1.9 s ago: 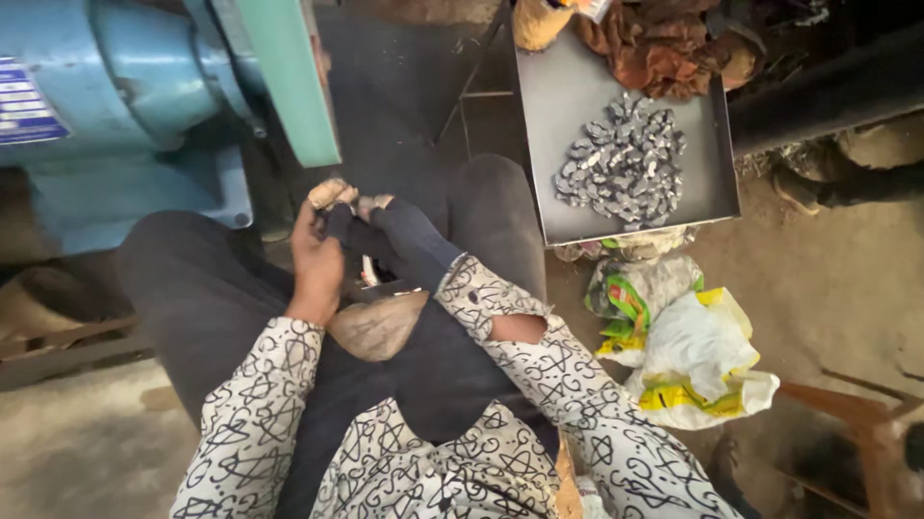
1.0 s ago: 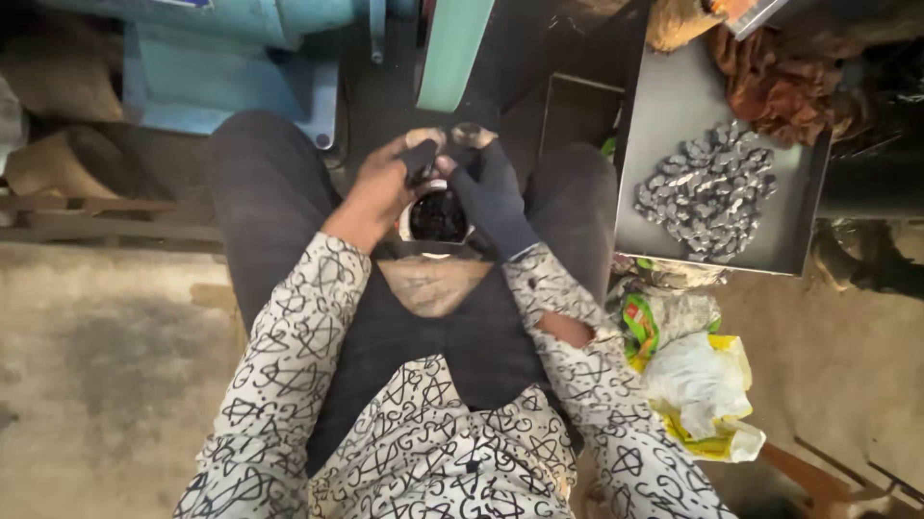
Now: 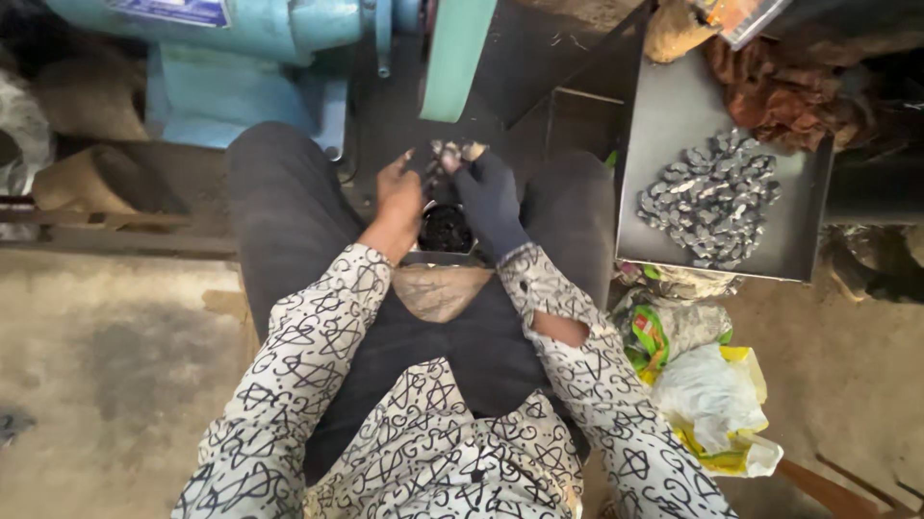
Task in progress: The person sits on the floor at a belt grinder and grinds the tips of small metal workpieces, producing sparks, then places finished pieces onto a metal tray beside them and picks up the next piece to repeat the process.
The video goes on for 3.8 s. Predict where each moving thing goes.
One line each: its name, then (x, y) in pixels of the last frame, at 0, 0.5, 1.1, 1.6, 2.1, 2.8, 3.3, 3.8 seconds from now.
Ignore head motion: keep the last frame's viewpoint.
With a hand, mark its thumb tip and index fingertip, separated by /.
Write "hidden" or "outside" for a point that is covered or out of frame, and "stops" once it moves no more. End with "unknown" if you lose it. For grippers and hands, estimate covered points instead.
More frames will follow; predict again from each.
small metal workpiece: hidden hidden hidden hidden (525, 136) (443, 135) (433, 174) (461, 146)
left hand: (420, 171)/(425, 145) (438, 186)/(442, 141) (426, 161)/(429, 142) (436, 238)/(455, 193) (439, 211)/(450, 175) (432, 147)/(448, 149) (427, 163)/(430, 154) (452, 157)/(456, 140)
right hand: (449, 158)/(454, 150) (462, 166)/(463, 170) (437, 161)/(435, 161) (644, 175)/(659, 159) (549, 134)/(547, 131) (448, 143)/(444, 152) (440, 177)/(434, 169) (471, 149)/(460, 158)

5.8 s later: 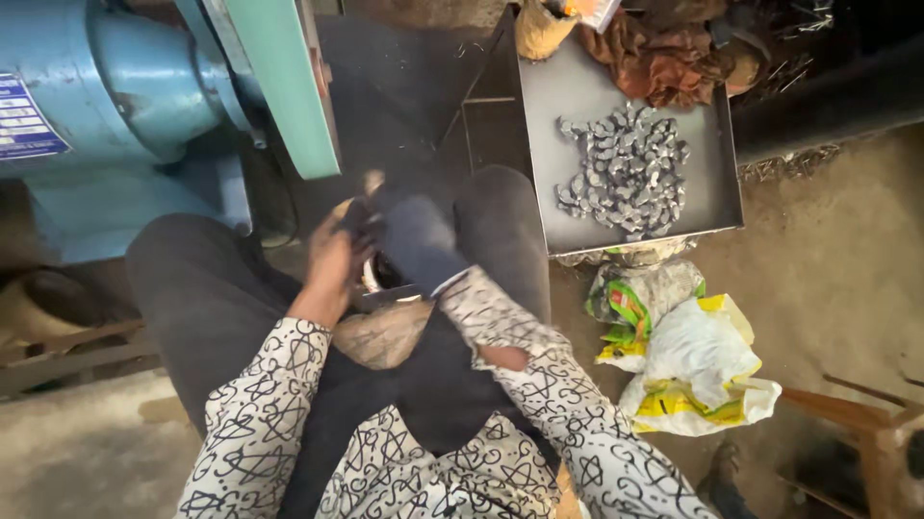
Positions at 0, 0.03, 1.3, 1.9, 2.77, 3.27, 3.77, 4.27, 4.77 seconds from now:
small metal workpiece: (360, 219) (360, 219) (349, 227) (362, 213) (353, 182) hidden hidden hidden hidden
small metal workpiece: hidden hidden hidden hidden hidden hidden (405, 169) (348, 189) (356, 197)
left hand: (356, 222)/(359, 206) (347, 221)/(350, 206) (335, 212)/(339, 191) (352, 202)/(360, 192) (356, 202)/(361, 185) (379, 256)/(378, 212) (364, 231)/(369, 198) (331, 197)/(348, 189) (348, 207)/(355, 193)
right hand: (389, 220)/(391, 200) (381, 224)/(383, 204) (356, 215)/(356, 219) (372, 203)/(367, 216) (366, 204)/(362, 209) (468, 156)/(472, 135) (415, 182)/(424, 159) (360, 202)/(355, 215) (361, 210)/(362, 205)

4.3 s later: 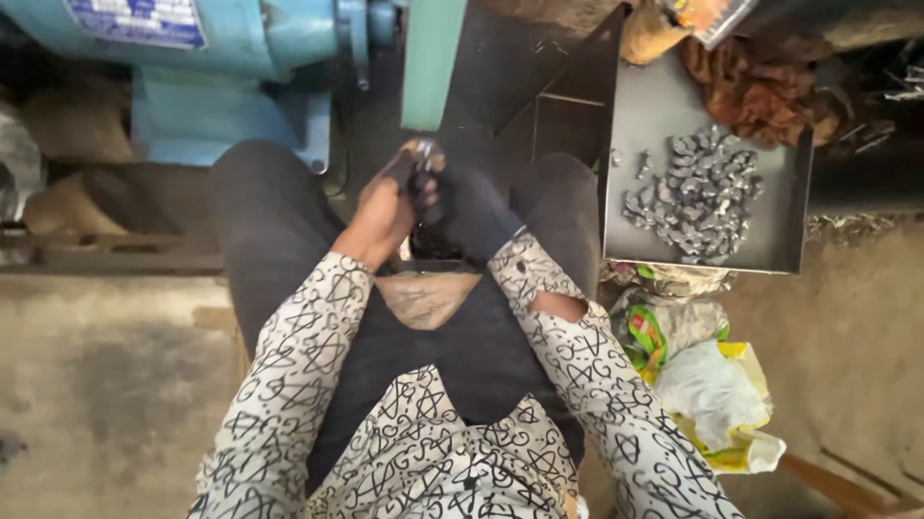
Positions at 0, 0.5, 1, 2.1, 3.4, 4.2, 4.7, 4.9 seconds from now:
small metal workpiece: (424, 150) (430, 159) (447, 137) (429, 149) hidden hidden hidden hidden
small metal workpiece: hidden hidden hidden hidden (416, 186) (427, 142) (426, 160) (449, 139)
left hand: (407, 154)/(424, 150) (420, 167)/(428, 156) (440, 168)/(450, 143) (428, 168)/(433, 152) (399, 184)/(405, 164) (422, 155)/(436, 152) (403, 168)/(410, 148) (438, 177)/(449, 145)
right hand: (432, 165)/(425, 176) (435, 172)/(435, 168) (456, 142)/(446, 148) (443, 175)/(438, 178) (417, 198)/(425, 183) (438, 155)/(431, 163) (440, 158)/(434, 167) (460, 144)/(450, 148)

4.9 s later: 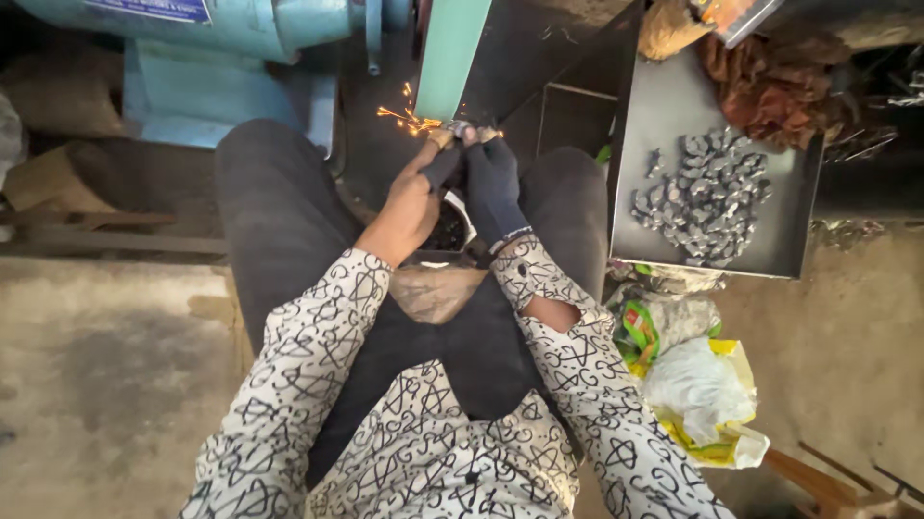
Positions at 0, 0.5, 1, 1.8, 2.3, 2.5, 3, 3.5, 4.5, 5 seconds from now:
small metal workpiece: (458, 128) (440, 159) (454, 147) hidden hidden hidden hidden hidden hidden hidden
small metal workpiece: hidden hidden hidden hidden hidden (407, 178) (439, 136) (443, 156) (445, 141) (453, 157)
left hand: (446, 168)/(458, 134) (425, 149)/(434, 145) (435, 182)/(444, 136) (433, 213)/(453, 165) (422, 190)/(439, 162) (395, 164)/(398, 157) (423, 155)/(441, 151) (425, 158)/(435, 149) (425, 155)/(434, 138) (445, 173)/(449, 142)
right hand: (469, 134)/(458, 137) (443, 163)/(446, 156) (463, 154)/(460, 162) (556, 136)/(576, 122) (459, 175)/(461, 155) (430, 185)/(425, 178) (449, 139)/(444, 156) (440, 173)/(442, 163) (451, 142)/(448, 137) (460, 169)/(460, 164)

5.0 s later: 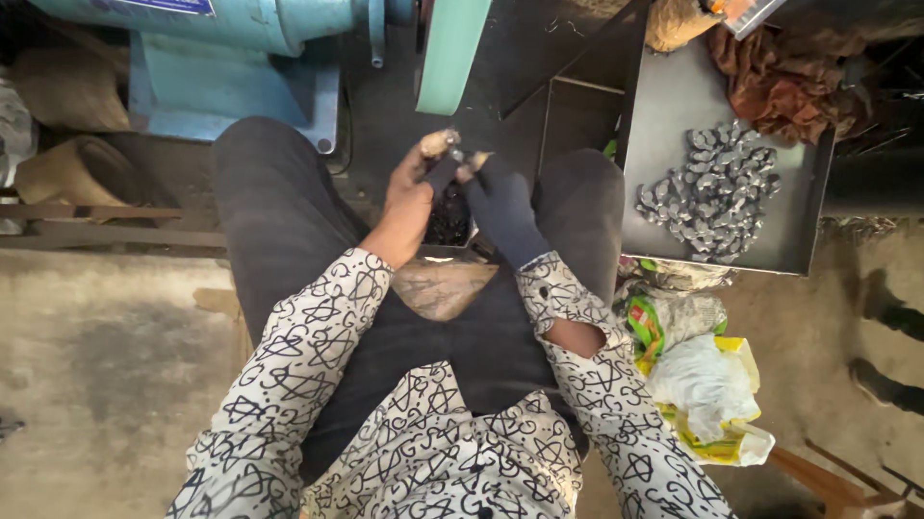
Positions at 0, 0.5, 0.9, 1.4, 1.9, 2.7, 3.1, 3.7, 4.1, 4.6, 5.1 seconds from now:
small metal workpiece: (456, 151) (433, 130) hidden hidden hidden hidden hidden hidden hidden hidden hidden
small metal workpiece: hidden hidden hidden (482, 138) (426, 152) (427, 166) (463, 125) (458, 116) (439, 130) (439, 137) hidden
left hand: (449, 168)/(453, 136) (428, 150)/(433, 137) (432, 227)/(446, 184) (429, 171)/(444, 155) (413, 146)/(424, 137) (412, 154)/(420, 133) (443, 162)/(455, 130) (434, 148)/(443, 127) (438, 146)/(446, 133) (427, 174)/(441, 138) (474, 229)/(492, 195)
right hand: (463, 164)/(464, 159) (439, 151)/(441, 149) (644, 169)/(651, 158) (494, 142)/(502, 125) (439, 170)/(430, 179) (443, 158)/(440, 162) (473, 133)/(460, 135) (473, 109)/(463, 117) (449, 154)/(445, 155) (449, 172)/(451, 154) (636, 145)/(642, 130)

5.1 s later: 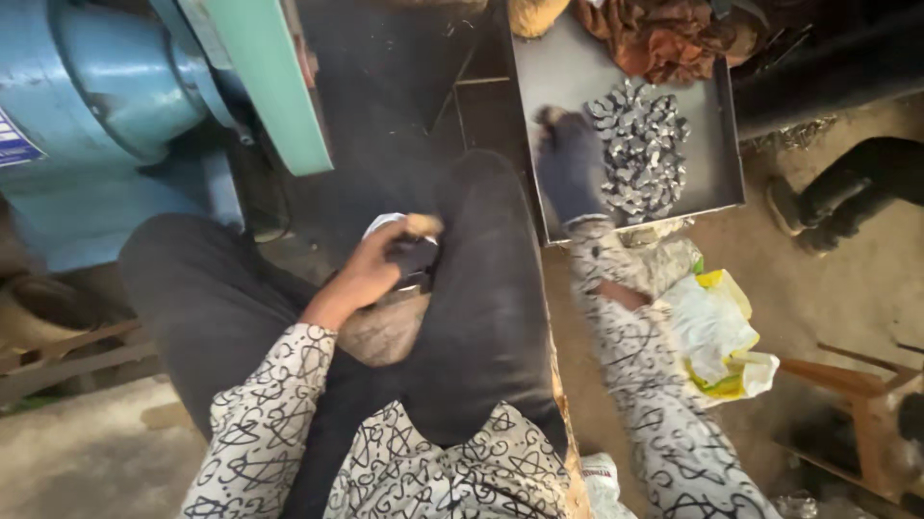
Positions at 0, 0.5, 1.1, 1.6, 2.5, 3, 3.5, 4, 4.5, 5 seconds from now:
small metal workpiece: hidden (335, 209) (340, 177) (355, 167) (357, 156) (343, 176) (352, 189) hidden hidden hidden
small metal workpiece: (565, 205) (565, 205) (565, 205) (565, 205) (565, 205) (565, 205) (565, 205) (533, 152) (333, 209) (334, 179)
left hand: (412, 258)/(421, 220) (325, 216)/(322, 196) (333, 184)/(344, 172) (339, 199)/(340, 173) (337, 189)/(348, 169) (348, 198)/(350, 179) (351, 221)/(351, 189) (381, 255)/(390, 209) (318, 206)/(326, 191) (333, 188)/(349, 178)
right hand: (544, 130)/(544, 114) (348, 234)/(342, 234) (351, 178)/(348, 197) (359, 173)/(359, 183) (365, 153)/(358, 159) (361, 200)/(360, 200) (381, 210)/(385, 190) (513, 169)/(528, 148) (347, 218)/(340, 230) (351, 173)/(351, 186)

